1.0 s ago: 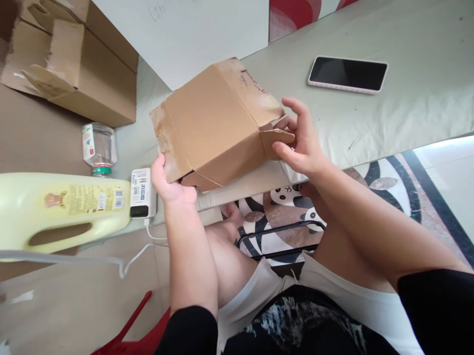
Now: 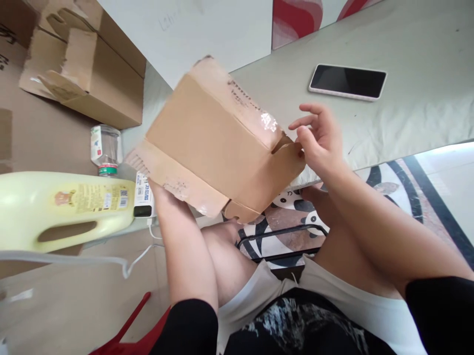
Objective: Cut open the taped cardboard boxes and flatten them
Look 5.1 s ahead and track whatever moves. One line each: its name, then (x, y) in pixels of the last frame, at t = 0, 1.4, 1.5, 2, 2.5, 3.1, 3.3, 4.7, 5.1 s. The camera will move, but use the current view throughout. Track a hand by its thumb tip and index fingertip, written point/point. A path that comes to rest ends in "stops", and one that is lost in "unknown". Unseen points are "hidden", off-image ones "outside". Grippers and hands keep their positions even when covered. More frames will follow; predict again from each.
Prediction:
brown cardboard box: (215, 146) (241, 162) (241, 166) (237, 175) (241, 166) (238, 144) (264, 144) hidden hidden
left hand: (146, 159)/(169, 150) (164, 159)/(162, 136) (165, 156)/(167, 140) (141, 151)/(173, 160) (177, 152)/(185, 153) (165, 139)/(173, 147) (151, 140)/(168, 148) (156, 143)/(159, 150) (140, 157)/(142, 165)
right hand: (293, 128)/(294, 113) (307, 123)/(300, 125) (303, 124)/(299, 128) (304, 121)/(299, 127) (296, 118)/(298, 127) (290, 137)/(292, 140) (316, 140)/(318, 141) unknown

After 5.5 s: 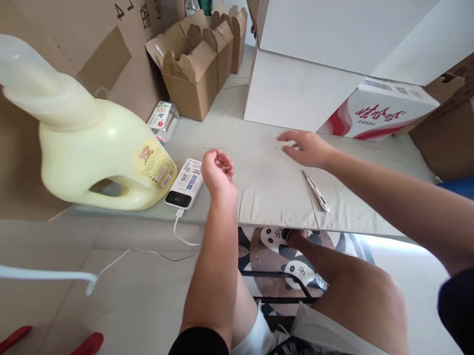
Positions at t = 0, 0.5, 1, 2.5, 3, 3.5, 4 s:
brown cardboard box: (187, 77) (187, 77) (189, 83) (248, 128) (293, 182) (301, 174) (293, 174)
left hand: (217, 154)/(220, 155) (206, 149)/(211, 147) (198, 150)/(204, 161) (182, 155)/(190, 161) (252, 137)/(267, 130) (281, 142)/(302, 153) (305, 150)/(299, 153)
right hand: (285, 150)/(277, 143) (197, 108)/(187, 95) (197, 97)/(193, 89) (278, 135)/(267, 135) (359, 202)/(357, 206) (366, 201)/(381, 183) (370, 198)/(360, 178)

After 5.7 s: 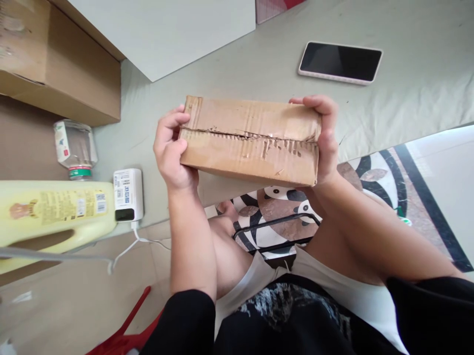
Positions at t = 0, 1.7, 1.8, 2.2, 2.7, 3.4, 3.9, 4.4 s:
brown cardboard box: (250, 141) (220, 122) (209, 151) (213, 151) (210, 149) (205, 144) (206, 140) (205, 140)
white utility knife: (273, 135) (273, 135) (273, 135) (273, 135) (267, 127) (261, 125) (257, 124) (255, 124)
left hand: (181, 142)/(185, 120) (177, 133)/(172, 130) (153, 138)/(135, 120) (165, 142)/(147, 128) unknown
right hand: (314, 136)/(288, 106) (277, 162)/(256, 145) (267, 181)/(244, 156) (271, 147)/(269, 127) (276, 142)/(272, 134) (270, 144)/(264, 137) stops

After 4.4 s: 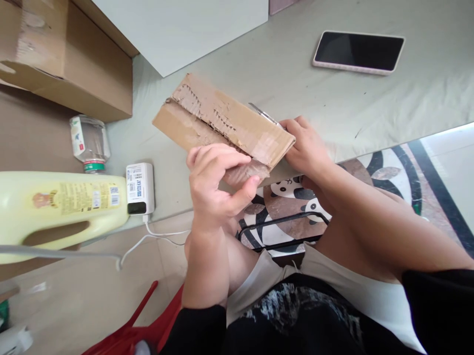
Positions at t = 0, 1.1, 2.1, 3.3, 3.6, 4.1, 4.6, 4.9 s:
brown cardboard box: (224, 126) (224, 125) (225, 124) (213, 115) stops
white utility knife: (267, 116) (267, 116) hidden (306, 87) (335, 123) (297, 196) (286, 195) (288, 196)
left hand: (257, 174)/(250, 167) (248, 178)/(247, 181) (263, 178)/(262, 174) (244, 167)/(247, 160) (244, 164)/(252, 159) (244, 164)/(243, 164) stops
right hand: (280, 136)/(274, 131) (280, 137)/(275, 130) (283, 134)/(275, 131) (298, 132)/(297, 112) (321, 139)/(321, 134) (286, 208)/(278, 211) (280, 220)/(277, 217) (279, 212)/(276, 216)

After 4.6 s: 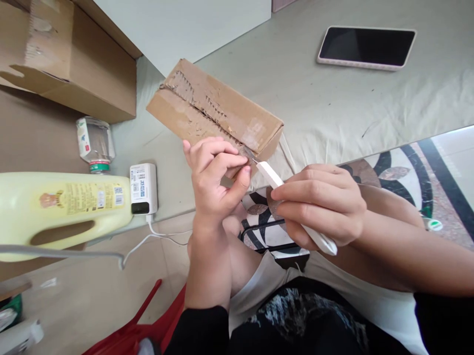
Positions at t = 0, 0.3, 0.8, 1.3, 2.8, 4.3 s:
brown cardboard box: (215, 112) (216, 112) (222, 109) (224, 107) (222, 111) (199, 109)
white utility knife: (290, 199) (289, 200) (302, 204) (307, 213) hidden (329, 115)
left hand: (246, 165)/(246, 168) (247, 163)/(246, 169) (251, 165)/(251, 171) (251, 164)/(252, 171) (249, 165)/(247, 168) (220, 162)/(191, 127)
right hand: (284, 223)/(280, 220) (282, 215)/(279, 219) (287, 212)/(287, 220) (294, 216)/(290, 225) unknown

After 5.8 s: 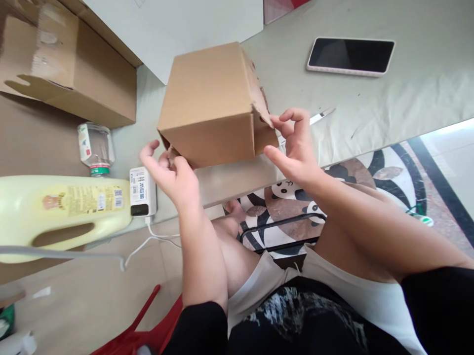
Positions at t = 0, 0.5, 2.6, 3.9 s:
brown cardboard box: (213, 106) (218, 105) (213, 129) outside
left hand: (179, 160)/(157, 145) (173, 150)/(177, 146) (136, 161)/(179, 157) (115, 162)/(139, 148)
right hand: (264, 152)/(277, 124) (264, 142)/(270, 132) (309, 108)/(299, 110) (414, 87)/(445, 96)

